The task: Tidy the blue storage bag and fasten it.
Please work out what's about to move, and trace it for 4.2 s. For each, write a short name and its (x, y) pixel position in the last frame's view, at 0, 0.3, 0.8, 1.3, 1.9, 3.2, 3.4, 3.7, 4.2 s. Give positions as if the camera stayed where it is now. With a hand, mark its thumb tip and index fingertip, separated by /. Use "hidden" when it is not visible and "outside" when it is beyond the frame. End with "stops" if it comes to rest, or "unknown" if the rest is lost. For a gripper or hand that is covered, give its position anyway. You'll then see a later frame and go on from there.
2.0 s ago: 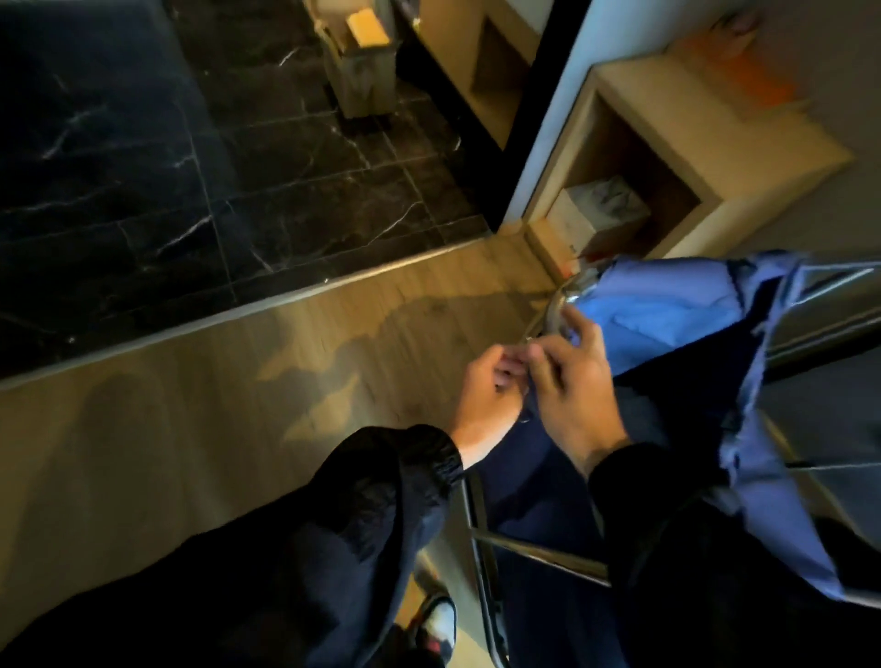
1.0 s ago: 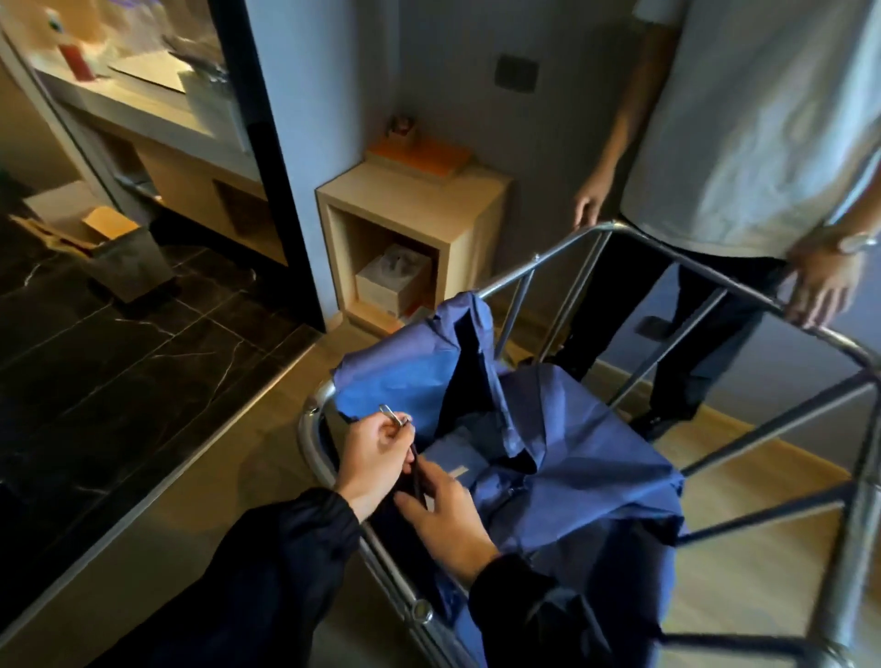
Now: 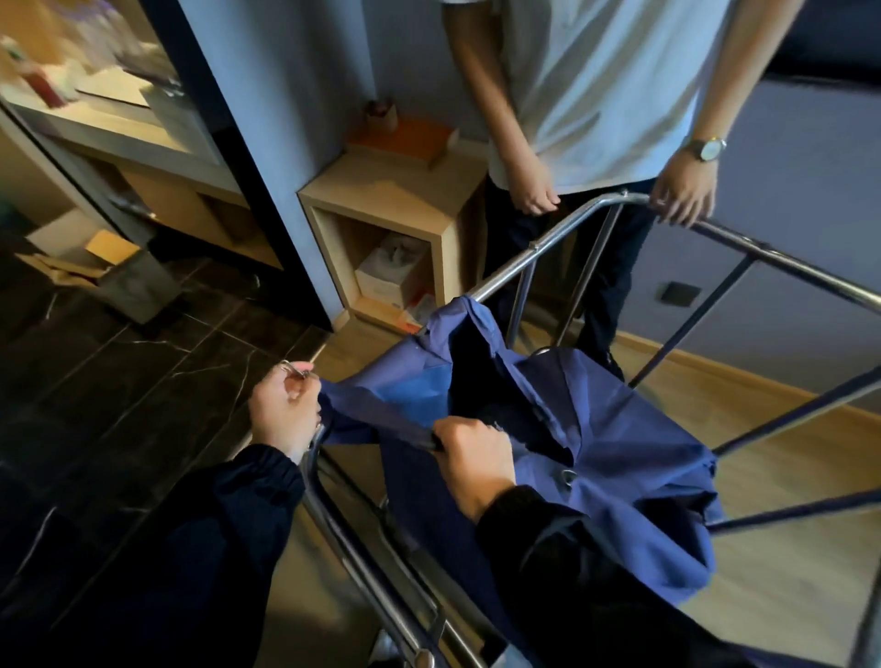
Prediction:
blue fabric storage bag: (530, 448) (502, 442) (470, 414) (474, 391) (465, 393) (463, 369) (469, 374) (482, 368) (494, 345)
left hand: (312, 377)/(314, 367) (350, 388)/(340, 387) (364, 364)/(353, 383) (405, 326)/(390, 339) (456, 285)/(456, 285) (469, 305)/(478, 297) stops
right hand: (439, 443)/(441, 451) (430, 435)/(442, 444) (385, 412)/(400, 397) (401, 346)/(395, 347) (461, 308)/(453, 303) (460, 238)/(462, 242) (475, 262)/(475, 270) (476, 267)/(476, 273) (479, 280)/(479, 287)

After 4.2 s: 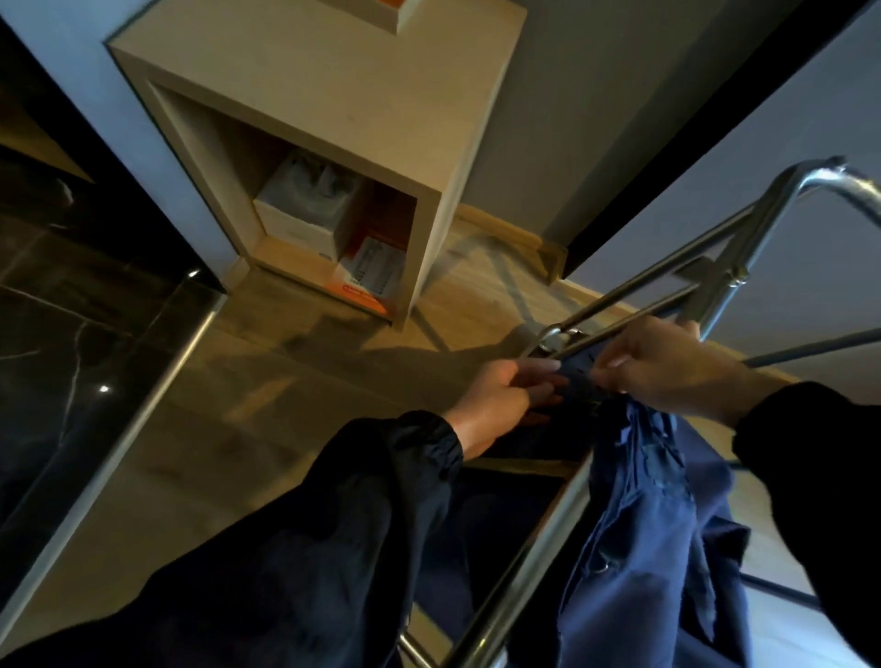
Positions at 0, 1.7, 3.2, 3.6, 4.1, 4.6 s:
blue fabric storage bag: (640, 530) (652, 475) (649, 491) (651, 469) (651, 473) (651, 494)
left hand: (543, 392)/(557, 372) (601, 388)/(588, 373) (569, 375)/(585, 370) (578, 376)/(582, 371) (576, 387)/(592, 374) (582, 378)/(587, 373)
right hand: (588, 361)/(596, 387) (572, 338)/(579, 348) (579, 348)/(588, 354) (580, 357)/(604, 356) (580, 351)/(611, 359) (577, 357)/(598, 352)

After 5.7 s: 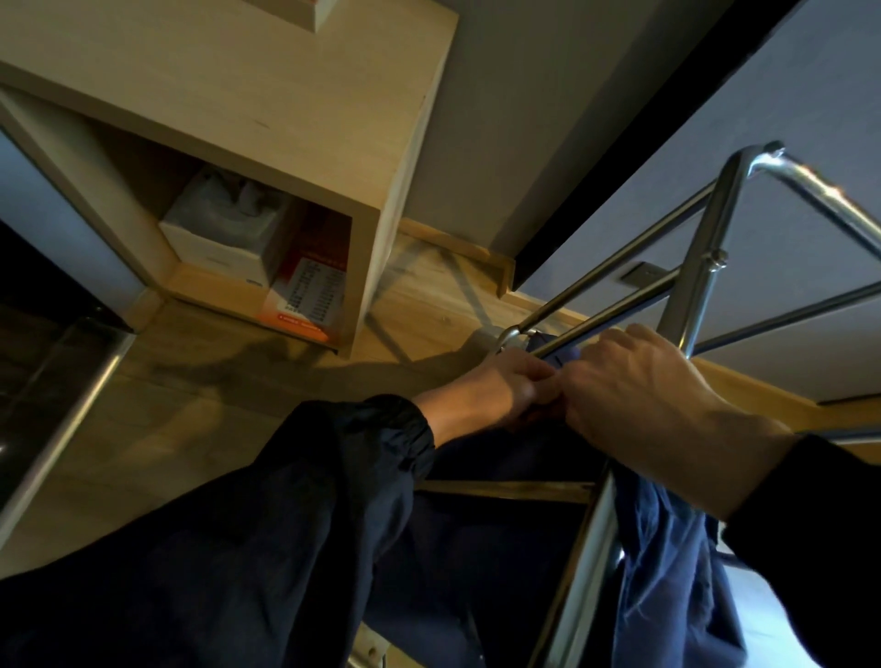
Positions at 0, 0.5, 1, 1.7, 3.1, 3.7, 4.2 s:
blue fabric storage bag: (668, 572) (667, 563) (673, 562) (675, 515) (664, 512) stops
left hand: (559, 388)/(553, 408) (547, 353)/(550, 376) (583, 420)/(595, 404) (579, 419)/(577, 400) (550, 407)/(554, 394) (555, 411)/(558, 393) (553, 409)/(548, 392)
right hand: (535, 385)/(536, 376) (544, 371)/(577, 384) (554, 364)/(585, 380) (613, 295)/(645, 324) (548, 371)/(551, 382) (550, 378)/(577, 384) (547, 385)/(569, 394)

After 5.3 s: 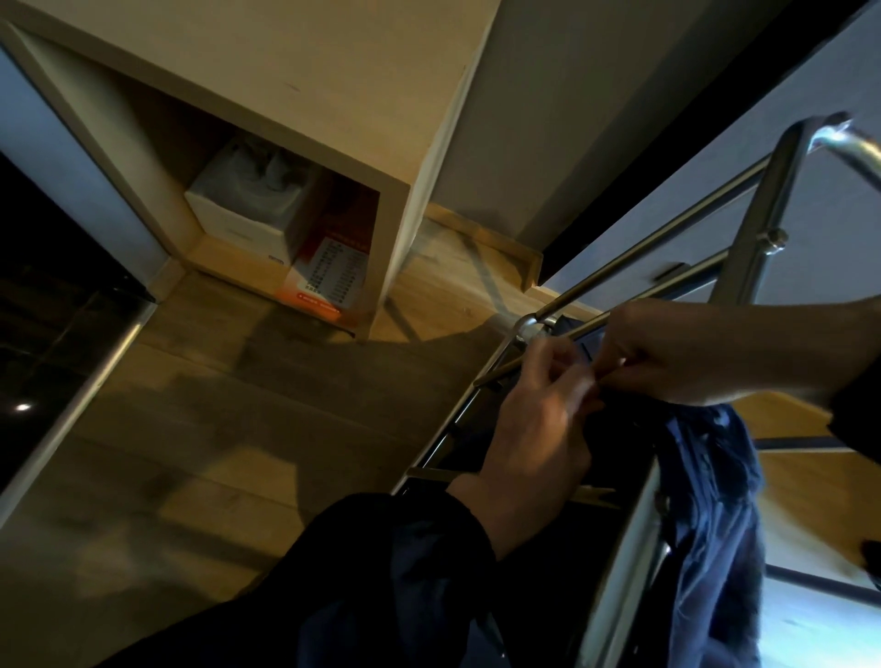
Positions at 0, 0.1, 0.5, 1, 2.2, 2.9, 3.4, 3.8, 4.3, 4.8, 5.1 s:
blue fabric storage bag: (709, 523) (709, 525) (709, 528) (711, 532) (728, 576) (705, 512) (712, 533) (709, 530) stops
left hand: (597, 397)/(601, 381) (596, 388)/(600, 368) (595, 397)/(588, 377) (584, 387)/(575, 382) (584, 402)/(580, 401) (561, 376)/(572, 372) (575, 376)/(577, 374) (581, 367)/(594, 352) (588, 369)/(603, 342) (595, 373)/(596, 370) (572, 387)/(587, 386)
right hand: (581, 376)/(618, 405) (585, 377)/(632, 395) (589, 373)/(643, 400) (613, 386)/(624, 400) (655, 291)/(679, 309) (579, 357)/(620, 357) (585, 360)/(638, 371) (587, 358)/(603, 370) (586, 352)/(620, 365) (587, 363)/(595, 368) (591, 374)/(613, 395)

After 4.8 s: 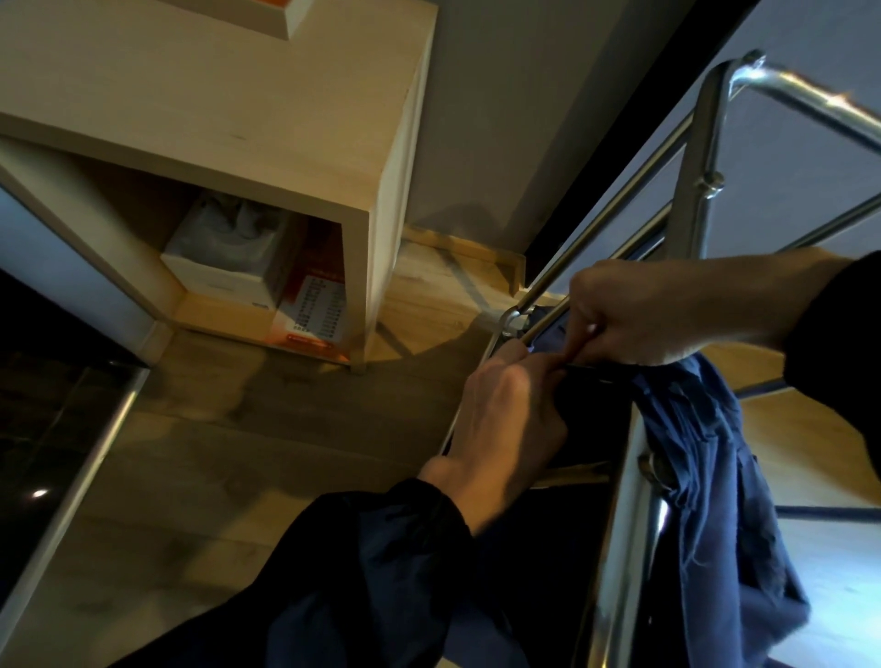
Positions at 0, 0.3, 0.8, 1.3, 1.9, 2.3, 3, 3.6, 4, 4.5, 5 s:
blue fabric storage bag: (716, 510) (715, 512) (718, 513) (722, 561) (764, 575) (844, 638) (787, 593) (838, 640) (751, 568) (784, 578) (820, 605)
left hand: (570, 370)/(576, 366) (554, 388)/(570, 383) (556, 380)/(567, 381) (590, 379)/(590, 349) (676, 309)/(637, 262) (709, 423)/(703, 375) (703, 427)/(683, 365) (814, 394)/(814, 351) (816, 355)/(825, 358) (841, 424)/(843, 388) (846, 450)/(857, 453)
right hand: (565, 360)/(576, 364) (570, 371)/(595, 390) (573, 376)/(597, 391) (559, 314)/(578, 354) (702, 477)/(676, 445) (716, 530)/(715, 467) (782, 559)/(748, 535) outside/(877, 375) (714, 518)/(700, 470) (781, 466)/(774, 493) outside

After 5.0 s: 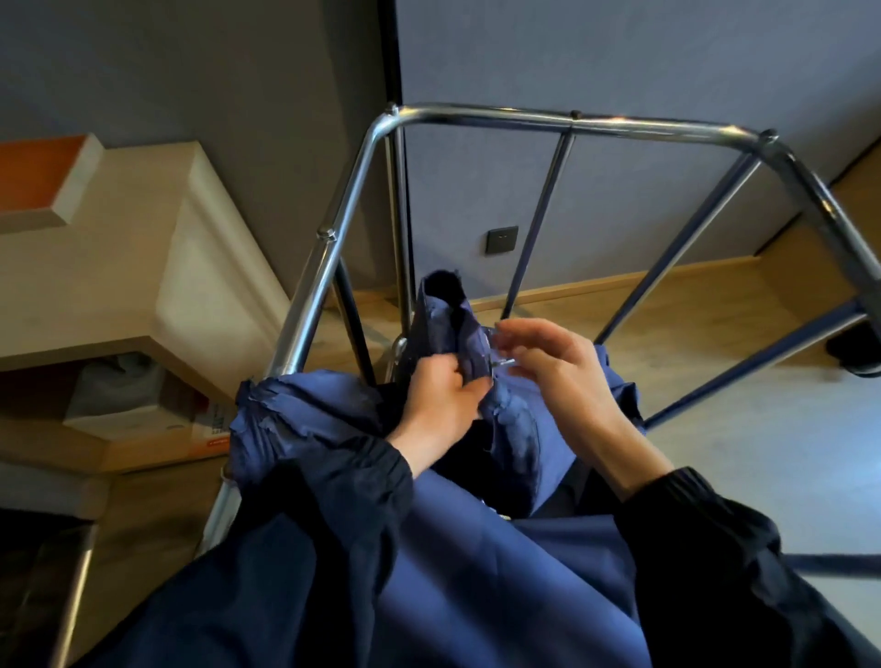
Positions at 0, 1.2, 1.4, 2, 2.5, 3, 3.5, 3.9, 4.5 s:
blue fabric storage bag: (475, 503) (344, 480) (346, 485) (291, 470) (272, 462) (232, 468) (263, 459) (248, 469) (241, 482)
left hand: (488, 378)/(490, 377) (243, 316)/(259, 306) (235, 344)/(239, 336) (167, 374)/(187, 367) (180, 389)/(161, 379) (159, 436)/(142, 420) (190, 461)/(199, 428) (158, 463)/(202, 440) (182, 478)/(190, 442)
right hand: (514, 355)/(494, 335) (192, 294)/(203, 294) (217, 338)/(214, 319) (190, 365)/(203, 377) (138, 423)/(169, 411) (138, 440)/(192, 432) (187, 451)/(214, 439) (162, 452)/(210, 435) (151, 476)/(170, 469)

